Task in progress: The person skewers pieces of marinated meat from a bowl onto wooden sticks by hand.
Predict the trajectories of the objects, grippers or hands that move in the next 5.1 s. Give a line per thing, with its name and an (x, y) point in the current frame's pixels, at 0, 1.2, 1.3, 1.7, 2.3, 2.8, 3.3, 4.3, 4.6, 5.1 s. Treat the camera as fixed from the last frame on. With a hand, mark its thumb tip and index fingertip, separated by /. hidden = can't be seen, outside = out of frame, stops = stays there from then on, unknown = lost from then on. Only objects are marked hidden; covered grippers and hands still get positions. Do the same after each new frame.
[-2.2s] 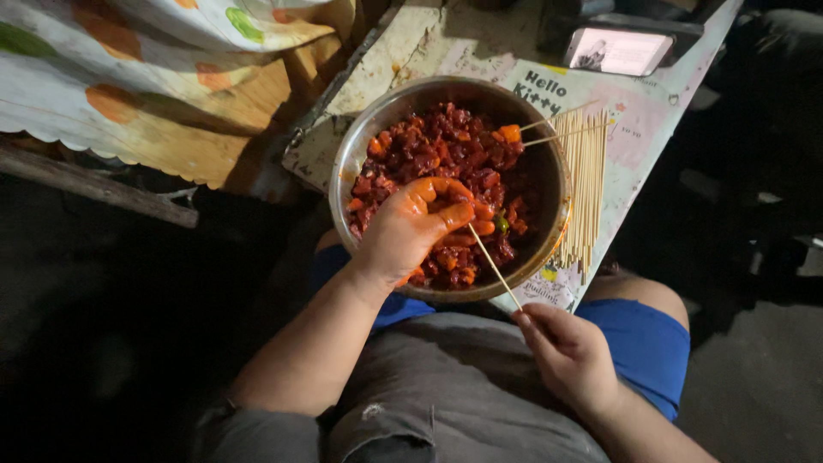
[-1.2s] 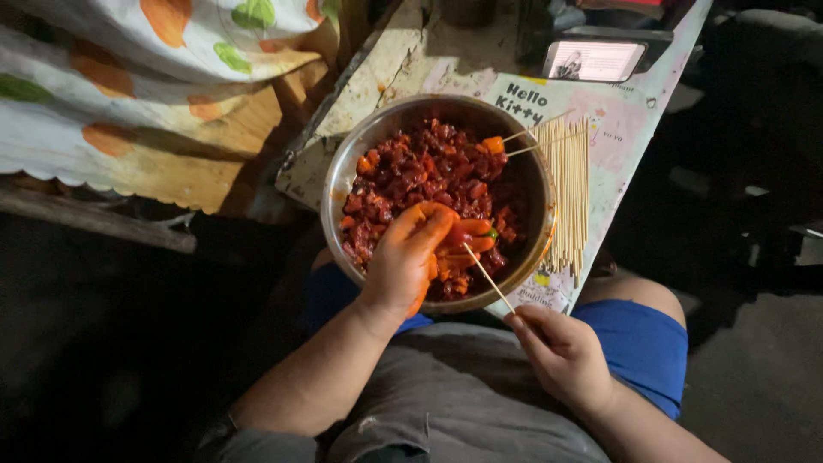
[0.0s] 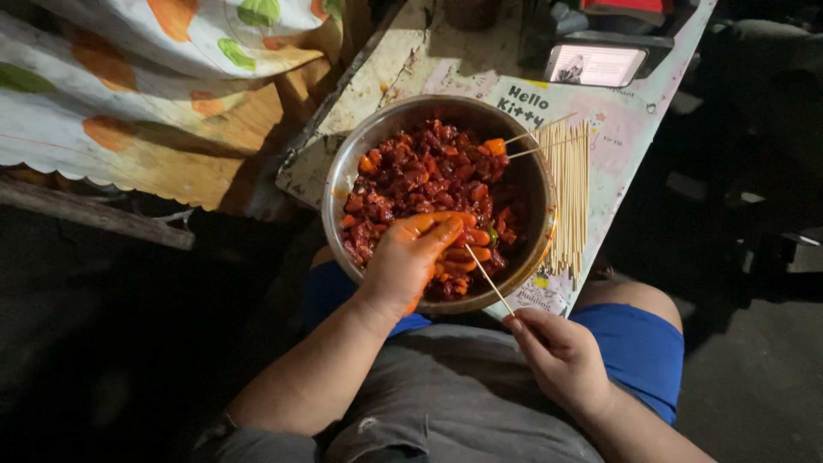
wooden skewer: (491, 284) (489, 279) (490, 278) (485, 259) (487, 260) stops
marinated meat chunk: (460, 237) (462, 233) (464, 232) (482, 249) stops
left hand: (451, 221)/(470, 219) (449, 217)/(469, 216) (452, 216)/(473, 218) (482, 232)/(497, 239) (480, 253)/(488, 231) (446, 237)/(425, 186) (455, 249)/(433, 187) stops

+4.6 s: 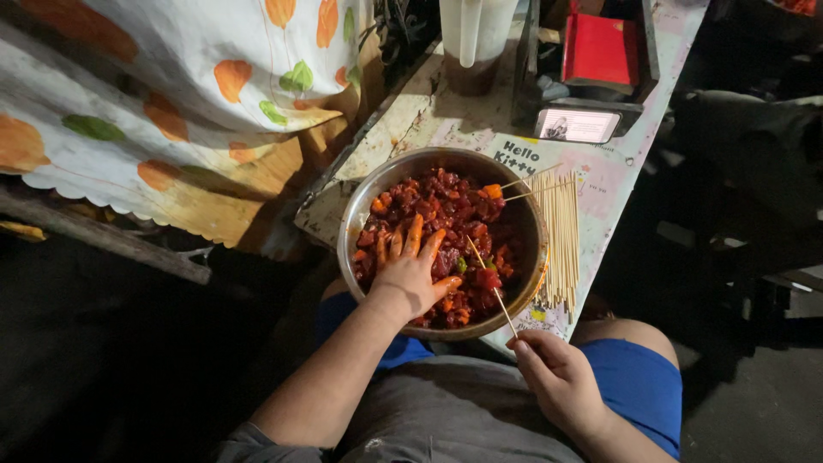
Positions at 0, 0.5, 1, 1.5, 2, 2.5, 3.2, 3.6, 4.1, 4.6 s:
wooden skewer: (494, 289) (492, 288) (492, 292) (506, 284) (508, 287) (506, 288) (512, 285) (516, 285) (514, 291) (513, 283)
marinated meat chunk: (487, 278) (484, 278) (486, 280) (501, 271) (503, 276) (501, 277) (507, 273) stops
left hand: (456, 284)/(438, 228) (459, 281)/(438, 226) (456, 281)/(437, 227) (410, 221)/(400, 179) (412, 227)/(395, 177) (397, 210)/(407, 187) (427, 257)/(426, 248) (452, 266)/(440, 262) (449, 285)/(443, 279) (450, 254)/(447, 242)

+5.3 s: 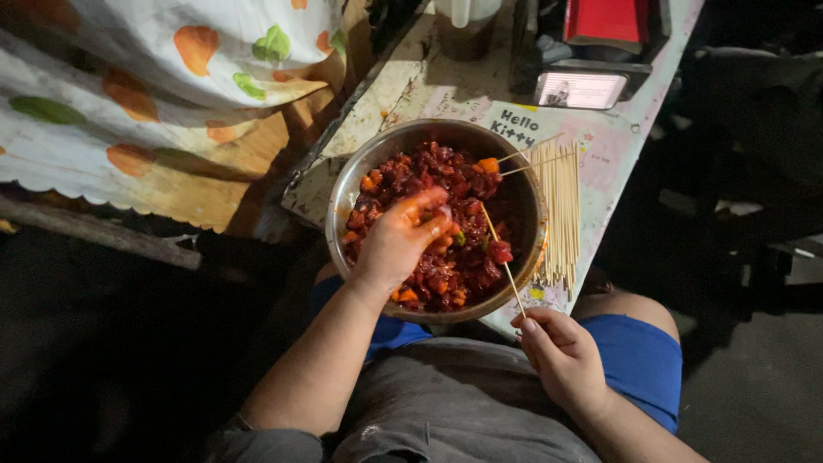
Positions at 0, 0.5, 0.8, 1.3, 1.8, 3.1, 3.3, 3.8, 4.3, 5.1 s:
wooden skewer: (505, 264) (500, 268) (498, 266) (487, 274) (478, 283) (484, 294) (486, 293) (483, 293) (481, 285) (496, 267)
marinated meat chunk: (499, 252) (492, 255) (493, 255) (479, 264) (472, 273) (478, 287) (480, 286) (480, 290) (480, 284) (502, 281)
marinated meat chunk: (440, 212) (443, 226) (448, 232) (443, 217) (436, 224) (461, 260) (460, 245) (467, 264) (476, 271) (496, 265)
left hand: (443, 220)/(447, 195) (440, 228)/(447, 218) (447, 225)/(452, 215) (430, 203)/(442, 200) (425, 207)/(433, 205) (478, 262)/(483, 262) (445, 235)/(463, 222) (455, 244)/(481, 257) (467, 254)/(488, 270) (445, 244)/(442, 211)
right hand: (528, 324)/(516, 324) (524, 328)/(513, 328) (522, 327)/(512, 325) (515, 330)/(502, 330) (511, 337)/(501, 335) (516, 344)/(506, 344) (515, 343)/(506, 346) (513, 351)/(502, 350) (509, 343)/(499, 343) (521, 326)/(510, 329)

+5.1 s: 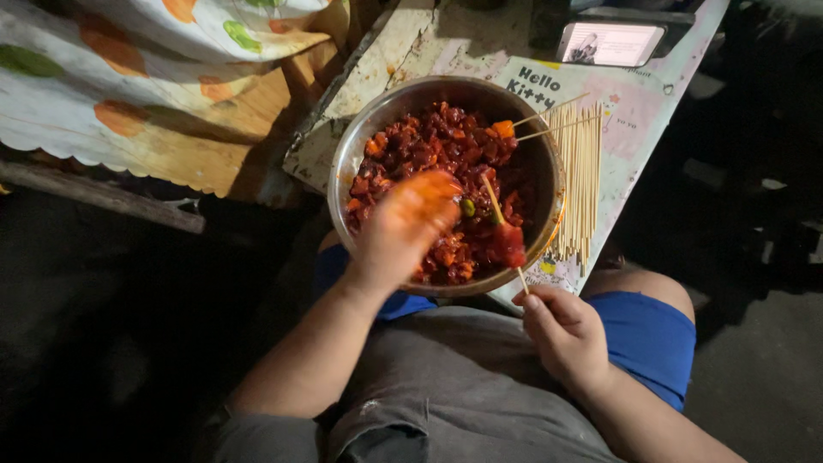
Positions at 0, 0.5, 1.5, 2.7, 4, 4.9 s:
wooden skewer: (507, 239) (517, 234) (504, 245) (492, 254) stops
marinated meat chunk: (512, 255) (521, 251) (509, 260) (500, 271) stops
marinated meat chunk: (507, 237) (517, 232) (502, 242) (492, 254) stops
marinated meat chunk: hidden hidden (434, 160) (447, 167) (453, 196) (462, 222)
left hand: (453, 214)/(450, 178) (445, 186)/(446, 176) (434, 169)/(447, 154) (462, 180)/(465, 148) (478, 201)/(485, 173) (446, 175)/(458, 169)
right hand: (530, 302)/(518, 305) (536, 297)/(523, 297) (529, 307)/(517, 303) (519, 314)/(510, 313) stops

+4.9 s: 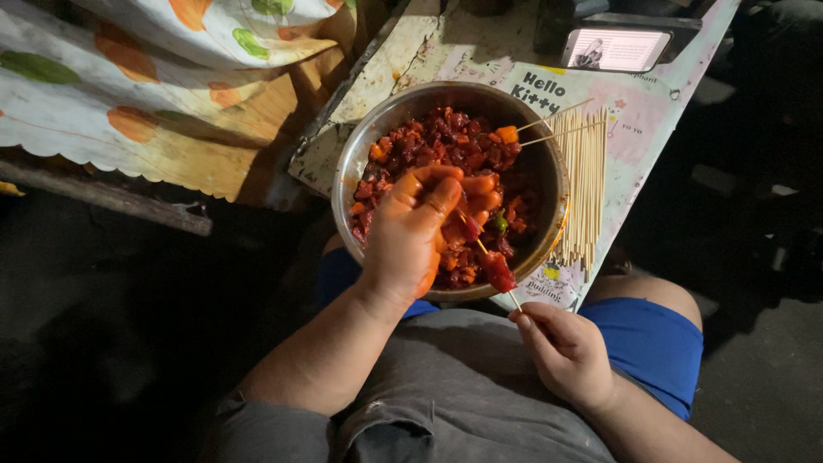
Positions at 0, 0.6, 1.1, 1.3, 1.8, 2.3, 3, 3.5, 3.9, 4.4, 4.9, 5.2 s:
wooden skewer: (495, 264) (499, 263) (500, 267) (501, 267) (510, 250) (524, 238) (521, 244) (493, 258) (498, 260) stops
marinated meat chunk: (503, 279) (507, 279) (508, 281) (510, 285) (516, 269) (530, 259) (526, 262) (502, 274) (506, 273) (509, 281) stops
marinated meat chunk: (494, 264) (500, 263) (499, 264) (502, 268) (512, 252) (525, 241) (522, 243) (494, 258) (498, 259) (502, 267) stops
marinated meat chunk: (463, 225) (473, 223) (480, 230) (487, 234) (501, 228) (517, 218) (514, 221) (481, 239) (487, 240) (491, 251) stops
marinated meat chunk: hidden hidden hidden hidden hidden (410, 196) (432, 194) (445, 192) (460, 202) (467, 217) (470, 225) (479, 232)
left hand: (447, 179)/(459, 173) (453, 186)/(468, 176) (467, 205)/(488, 190) (475, 213)/(498, 195) (482, 213)/(492, 202) (433, 191)/(428, 182) (431, 205)/(434, 198) (437, 170)/(448, 166) (457, 184)/(463, 176) (453, 187)/(465, 189) (460, 207)/(470, 208) (466, 209)/(474, 210)
right hand: (523, 322)/(516, 316) (525, 322)/(517, 316) (528, 323)/(519, 319) (529, 324)/(520, 321) (534, 315)/(524, 312) (545, 306)/(533, 304) (543, 310)/(532, 308) (526, 318)/(518, 314) (528, 316)/(517, 315) (531, 323)/(522, 319) stops

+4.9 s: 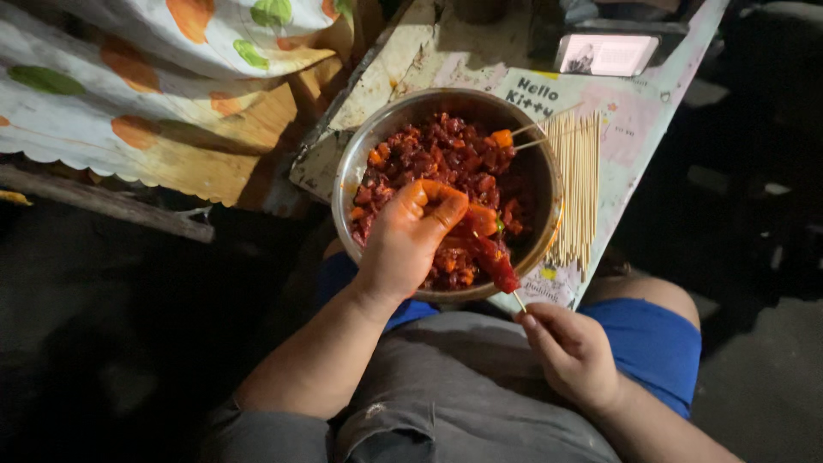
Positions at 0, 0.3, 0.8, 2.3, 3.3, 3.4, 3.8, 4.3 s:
wooden skewer: (496, 265) (497, 264) (501, 265) (501, 259) (522, 149) (516, 146) (531, 142) hidden
marinated meat chunk: (507, 282) (507, 280) (509, 281) (510, 280) (533, 150) (509, 146) stops
marinated meat chunk: (499, 268) (500, 266) (502, 265) (504, 259) (512, 149) (491, 148) hidden hidden
marinated meat chunk: (487, 252) (491, 252) (493, 249) (491, 236) (487, 146) (472, 151) hidden hidden
marinated meat chunk: (465, 226) (474, 233) (483, 227) (479, 212) (459, 145) (451, 153) hidden hidden
left hand: (455, 209)/(465, 210) (462, 211)/(469, 212) (461, 218)/(474, 193) (499, 249)/(500, 224) (456, 240)/(448, 199) (456, 242)/(449, 199) stops
right hand: (529, 324)/(522, 320) (528, 323)/(519, 319) (530, 321)/(519, 320) (524, 314)/(514, 314) (579, 165)/(570, 155) (550, 149)/(544, 144) (612, 162)/(615, 158) (552, 171)/(569, 198)

